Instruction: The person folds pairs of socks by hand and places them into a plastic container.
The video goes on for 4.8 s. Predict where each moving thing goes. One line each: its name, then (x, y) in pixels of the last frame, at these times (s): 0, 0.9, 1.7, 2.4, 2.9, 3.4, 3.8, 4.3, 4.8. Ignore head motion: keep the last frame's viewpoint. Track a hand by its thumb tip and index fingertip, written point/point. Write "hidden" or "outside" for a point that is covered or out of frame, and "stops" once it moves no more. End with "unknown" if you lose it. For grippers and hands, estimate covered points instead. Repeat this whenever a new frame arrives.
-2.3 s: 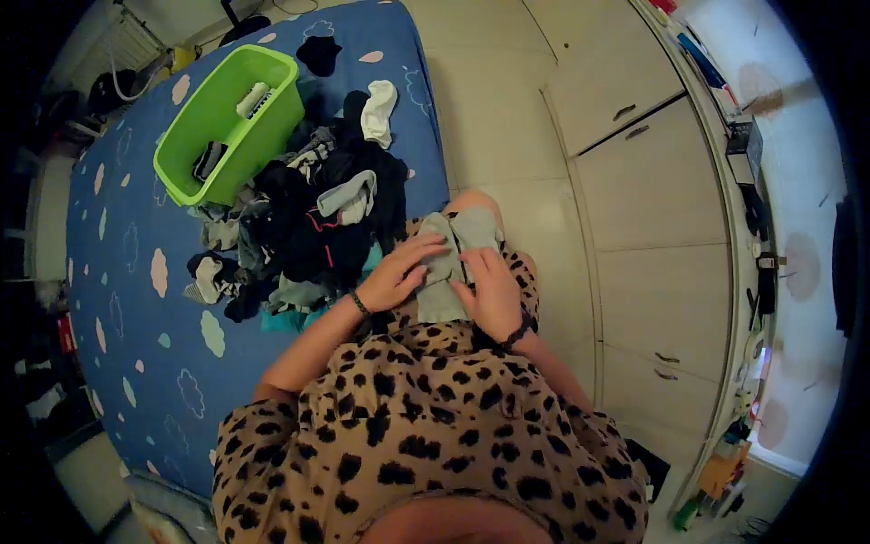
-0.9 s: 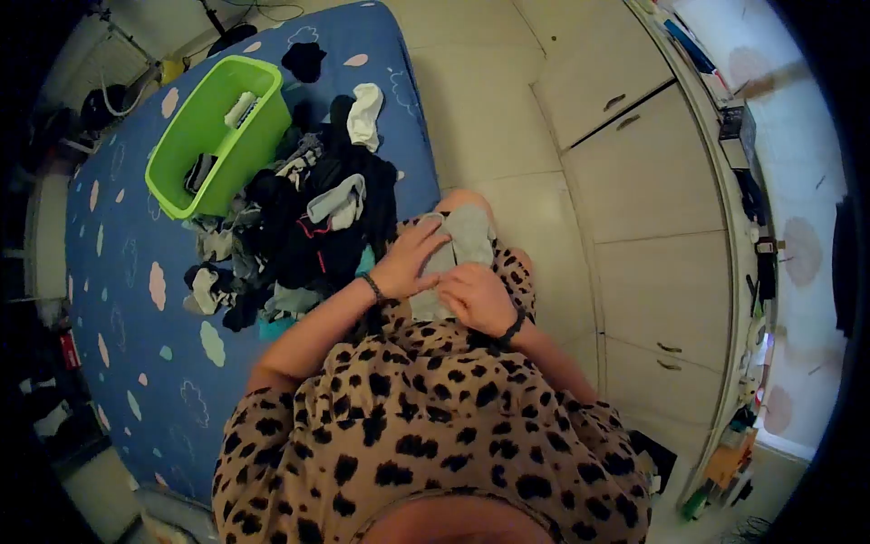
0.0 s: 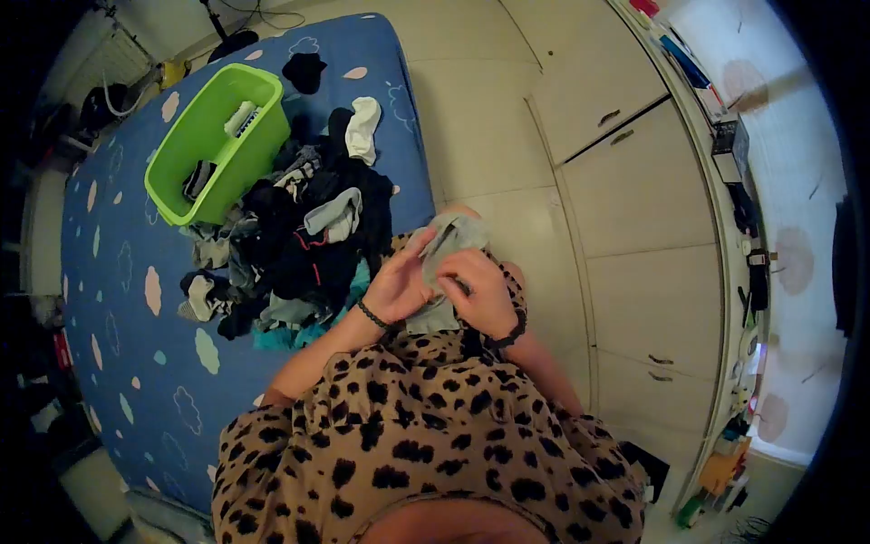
pair of light gray socks: (447, 254) (420, 252) (426, 276) (424, 282) (425, 282) (424, 272) (422, 266) (430, 277) (437, 193)
left hand: (416, 243)/(438, 228) (389, 233)/(386, 229) (407, 234)/(419, 218) (417, 230)/(421, 237) (415, 224)/(406, 219) (404, 331)/(432, 308) (414, 317)/(415, 304) (422, 301)/(418, 276) (426, 218)/(447, 194)
right hand: (445, 280)/(445, 270) (457, 251)/(458, 237) (438, 307)/(430, 297) (436, 310)/(437, 302) (452, 305)/(461, 292) (457, 317)/(441, 305) (444, 297)/(444, 293) (409, 236)/(420, 219) (462, 235)/(455, 223)

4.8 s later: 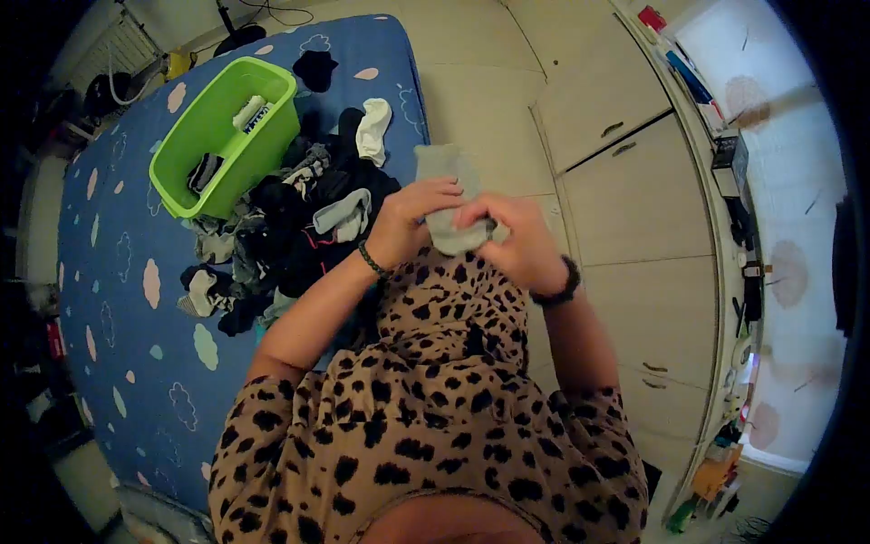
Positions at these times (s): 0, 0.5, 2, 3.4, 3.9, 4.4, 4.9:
pair of light gray socks: (450, 197) (435, 261) (435, 240) (437, 223) (312, 191) (130, 212) (154, 254)
left hand: (437, 221)/(459, 199) (420, 325)/(434, 300) (427, 260)/(426, 256) (427, 231)/(444, 234) (311, 200)/(303, 180) (140, 219)/(130, 214) (159, 262)/(145, 260)
right hand: (474, 239)/(468, 227) (449, 304)/(443, 295) (446, 263)/(449, 254) (450, 239)/(453, 218) (341, 229)/(335, 203) (381, 185)/(387, 182) (385, 187)/(390, 184)

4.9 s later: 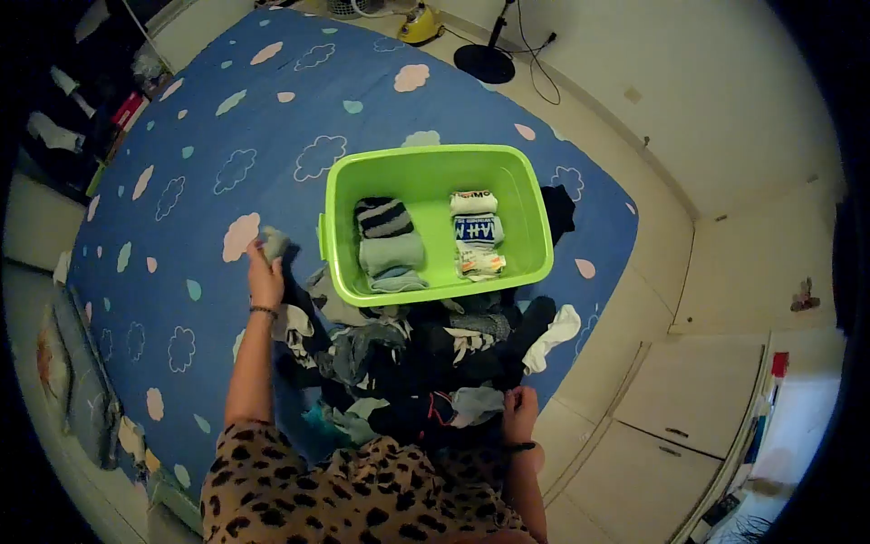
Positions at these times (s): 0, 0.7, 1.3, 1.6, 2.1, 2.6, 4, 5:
rolled white socks with orange print: (481, 264) (481, 264) (481, 264) (481, 264) (489, 264) (417, 275) (384, 270) (384, 270)
rolled blue and white lettered socks: (477, 230) (477, 230) (477, 230) (477, 230) (477, 230) (477, 230) (483, 236) (405, 279)
rolled white socks with black lettering: (473, 203) (473, 203) (473, 203) (473, 203) (473, 203) (473, 203) (485, 206) (383, 300)
left hand: (272, 253)/(259, 235) (257, 226)/(231, 205) (402, 268)/(418, 226) (383, 265)/(411, 231) (475, 276)/(476, 263) (411, 281)/(412, 260) (478, 233)/(484, 201) (409, 294)/(410, 297)
right hand: (509, 393)/(514, 394) (529, 390)/(528, 392) (516, 379)/(524, 368) stops

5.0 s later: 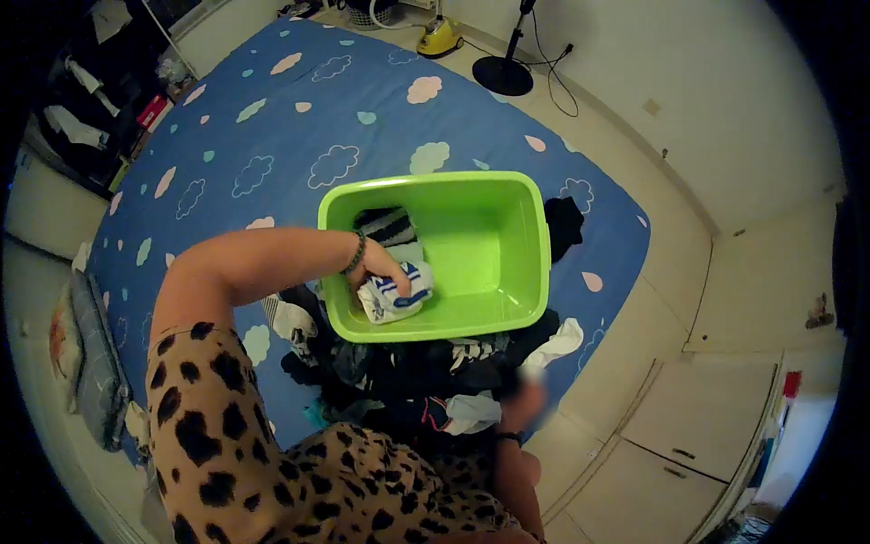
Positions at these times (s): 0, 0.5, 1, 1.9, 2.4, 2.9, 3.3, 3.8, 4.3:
rolled blue and white lettered socks: (402, 286) (406, 286) (396, 291) (387, 296) stops
rolled white socks with black lettering: (383, 305) (387, 259) (398, 269) (387, 256) (378, 258) (368, 260) stops
left hand: (405, 300)/(408, 304) (386, 294)/(393, 266) (384, 309)/(392, 278) (383, 276)/(395, 262) (431, 263)/(446, 248) (384, 256)/(412, 235) (367, 272)/(402, 263) (415, 304)/(422, 258) (394, 297)/(411, 279)
right hand: (517, 390)/(523, 383) (511, 393)/(518, 381) (512, 394)/(519, 382) (515, 392)/(523, 382) (487, 383)/(506, 364) (440, 314)/(436, 303) (438, 318)/(435, 306) stops

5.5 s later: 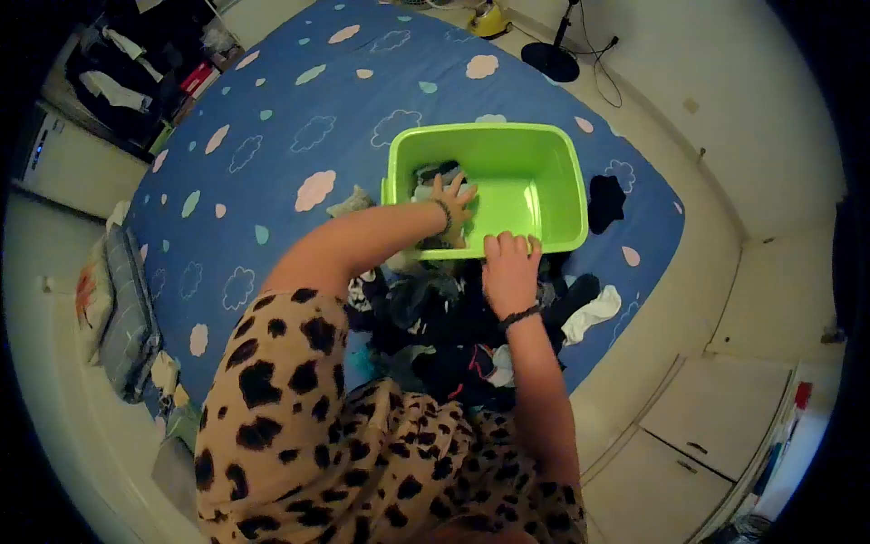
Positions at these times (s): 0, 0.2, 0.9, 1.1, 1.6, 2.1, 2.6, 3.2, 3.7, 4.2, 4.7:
dark gray speckled socks: hidden hidden (542, 298) (541, 282) (486, 399) (498, 421) (481, 418) (467, 422) (466, 417) stops
green-gray tie-dye sock: (424, 292) (424, 292) (424, 292) (424, 292) (424, 292) (424, 292) (424, 292) (413, 295) (446, 400) (433, 360) (426, 358)
left hand: (458, 248)/(467, 213) (476, 215)/(489, 171) (532, 295)/(533, 283) (531, 282)/(535, 263) (489, 381)/(495, 362) (489, 389)/(499, 385) (460, 369)/(467, 365) (398, 261)/(403, 255) (476, 452)/(483, 448) (415, 378)/(415, 356) (401, 389)/(409, 370)
right hand: (492, 256)/(492, 243) (493, 276)/(499, 243) outside outside (500, 394)/(519, 375) (536, 424)/(523, 408) (518, 425)/(508, 423) (488, 425)/(516, 410) (496, 427)/(526, 412) (430, 439)/(435, 421) (438, 425)/(444, 409)

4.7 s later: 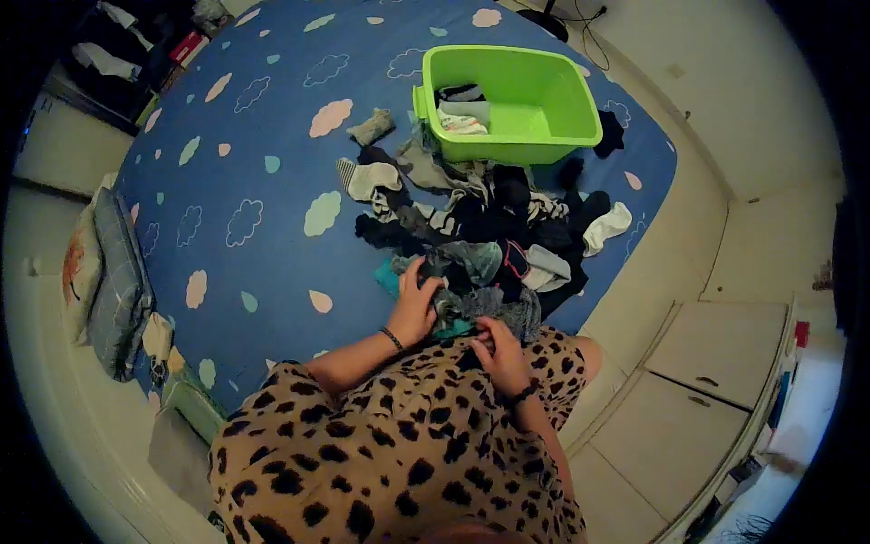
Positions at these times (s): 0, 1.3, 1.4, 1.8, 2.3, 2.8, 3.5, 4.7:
green-gray tie-dye sock: (459, 264) (476, 273) (475, 274) (515, 282) (595, 344) (568, 348) (539, 365) (559, 382)
left hand: (431, 305)/(441, 280) (428, 328)/(427, 314) (426, 322)/(424, 310) (464, 243)/(467, 234) (603, 311)/(615, 333) (585, 315)/(600, 335) (546, 355)/(562, 347) (566, 372)/(575, 363)
right hand: (476, 340)/(481, 321) (510, 255)/(502, 250) (515, 256)/(507, 253) (577, 272)/(562, 268) (664, 399)/(665, 380) (582, 384)/(586, 376) (552, 400)/(555, 402) (580, 380)/(591, 363)

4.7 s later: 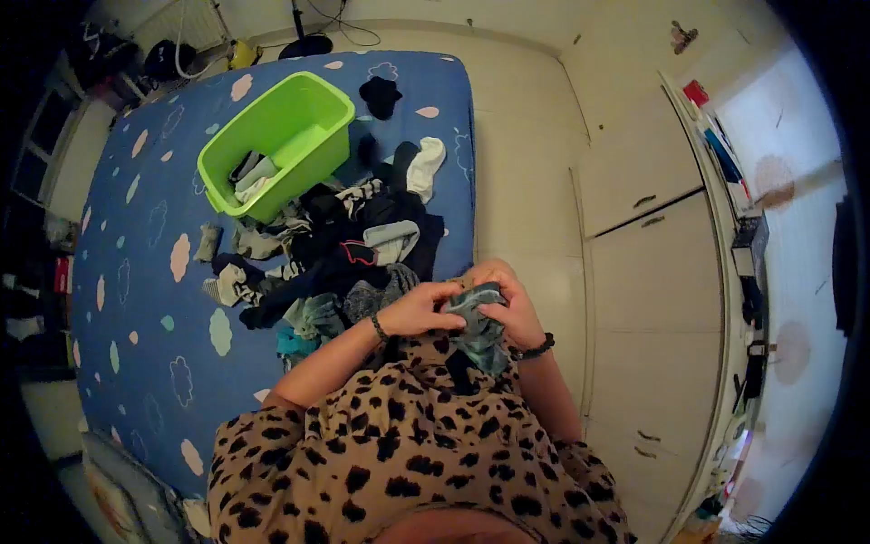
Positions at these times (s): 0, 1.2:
green-gray tie-dye sock: (477, 321) (461, 301)
left hand: (462, 311)/(463, 298) (446, 269)/(458, 278)
right hand: (478, 308)/(477, 286) (482, 272)/(469, 270)

